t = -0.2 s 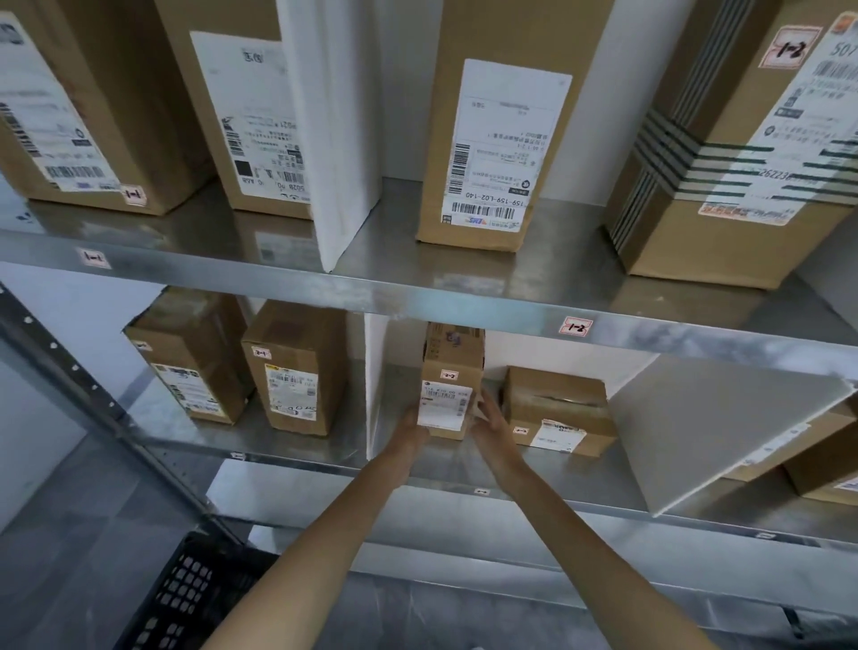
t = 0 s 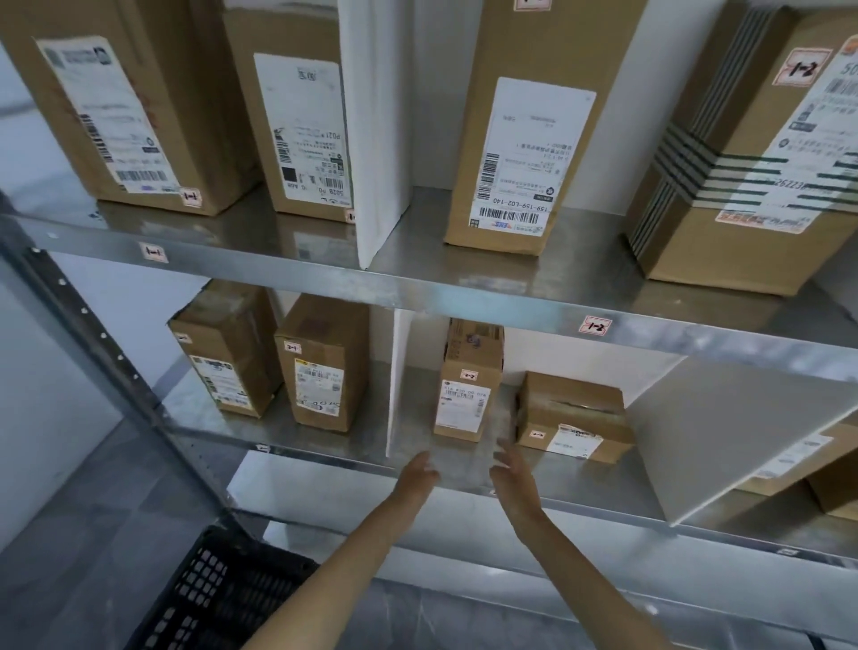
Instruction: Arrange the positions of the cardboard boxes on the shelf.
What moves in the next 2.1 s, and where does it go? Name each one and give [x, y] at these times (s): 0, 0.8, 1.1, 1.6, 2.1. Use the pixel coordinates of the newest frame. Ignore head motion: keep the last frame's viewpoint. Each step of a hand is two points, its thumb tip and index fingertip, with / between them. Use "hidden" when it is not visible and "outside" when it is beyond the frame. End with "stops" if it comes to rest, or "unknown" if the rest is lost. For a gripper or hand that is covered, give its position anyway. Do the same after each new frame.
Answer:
left hand: [436, 474]/[432, 455] [299, 459]/[305, 440] [235, 382]/[191, 362] [230, 364]/[207, 352] [242, 365]/[200, 353]
right hand: [496, 472]/[494, 442] [373, 476]/[353, 463] [288, 403]/[275, 379] [176, 352]/[235, 307] [223, 362]/[245, 313]

